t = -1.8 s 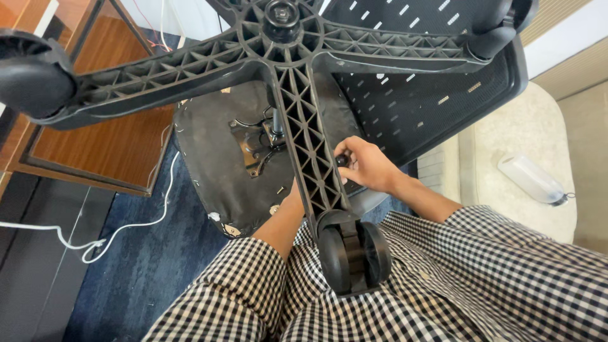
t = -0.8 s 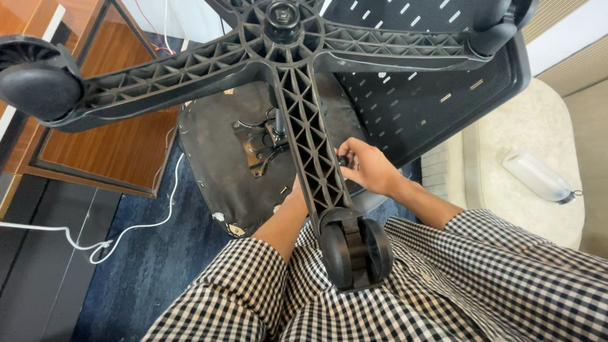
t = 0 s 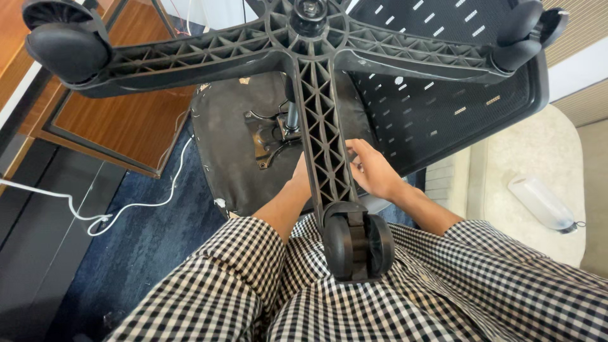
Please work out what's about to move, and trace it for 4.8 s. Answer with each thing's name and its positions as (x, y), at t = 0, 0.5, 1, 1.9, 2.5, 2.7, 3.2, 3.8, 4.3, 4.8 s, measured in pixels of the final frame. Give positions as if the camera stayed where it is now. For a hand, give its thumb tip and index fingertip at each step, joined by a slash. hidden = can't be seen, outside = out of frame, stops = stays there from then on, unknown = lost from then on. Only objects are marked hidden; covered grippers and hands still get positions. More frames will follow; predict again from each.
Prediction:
left hand: (335, 166)/(331, 162) (327, 172)/(327, 169) (333, 178)/(334, 161) (333, 168)/(331, 160) (331, 172)/(335, 160) (334, 176)/(332, 167) (333, 174)/(333, 165) (331, 182)/(331, 168) (334, 184)/(327, 170) (329, 182)/(328, 174)
right hand: (348, 166)/(343, 146) (354, 168)/(355, 156) (349, 169)/(346, 151) (342, 168)/(338, 148) (346, 174)/(343, 161) (346, 175)/(343, 164) (345, 174)/(341, 150) (340, 180)/(341, 160) (332, 181)/(336, 151) (336, 175)/(333, 158)

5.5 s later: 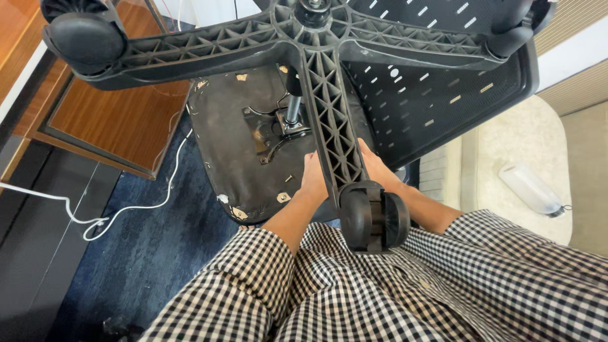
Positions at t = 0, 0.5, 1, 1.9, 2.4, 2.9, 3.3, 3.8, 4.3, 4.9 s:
left hand: (341, 172)/(340, 155) (338, 175)/(338, 165) (339, 175)/(335, 165) (339, 177)/(336, 164) (330, 179)/(333, 175) (332, 177)/(336, 169) (340, 171)/(340, 162) (336, 170)/(332, 166) (341, 179)/(343, 163) (342, 177)/(342, 164)
right hand: (341, 172)/(335, 156) (343, 173)/(343, 145) (345, 172)/(340, 155) (348, 167)/(361, 148) (351, 161)/(354, 148) (359, 154)/(358, 147) (341, 166)/(340, 141) (348, 174)/(348, 159) (345, 176)/(341, 153) (368, 169)/(358, 146)

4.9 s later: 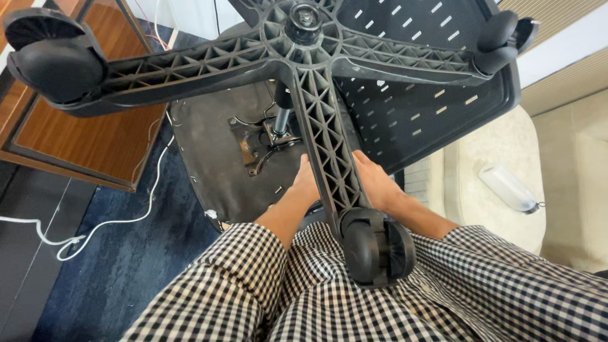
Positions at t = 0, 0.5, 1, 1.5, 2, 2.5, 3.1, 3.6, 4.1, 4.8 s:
left hand: (332, 187)/(331, 174) (328, 186)/(331, 167) (322, 154)/(332, 147) (329, 185)/(330, 167) (324, 186)/(327, 177) (318, 181)/(318, 174) (323, 170)/(325, 169) (323, 176)/(321, 168) (312, 153)/(323, 150) (318, 183)/(314, 180)
right hand: (358, 181)/(346, 158) (348, 177)/(342, 166) (355, 174)/(352, 160) (357, 178)/(355, 177) (348, 172)/(346, 160) (349, 171)/(344, 159) (346, 169)/(337, 155) (340, 173)/(340, 160) (342, 169)/(336, 150) (352, 178)/(347, 161)

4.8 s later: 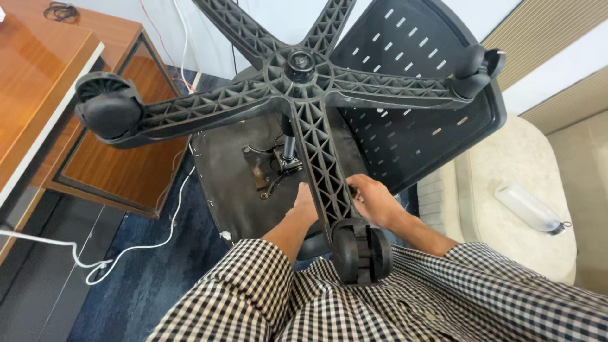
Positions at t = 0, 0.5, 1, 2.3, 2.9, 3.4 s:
left hand: (325, 205)/(321, 202) (327, 205)/(328, 201) (310, 179)/(328, 181) (329, 183)/(336, 181) (323, 204)/(322, 197) (323, 209)/(325, 203)

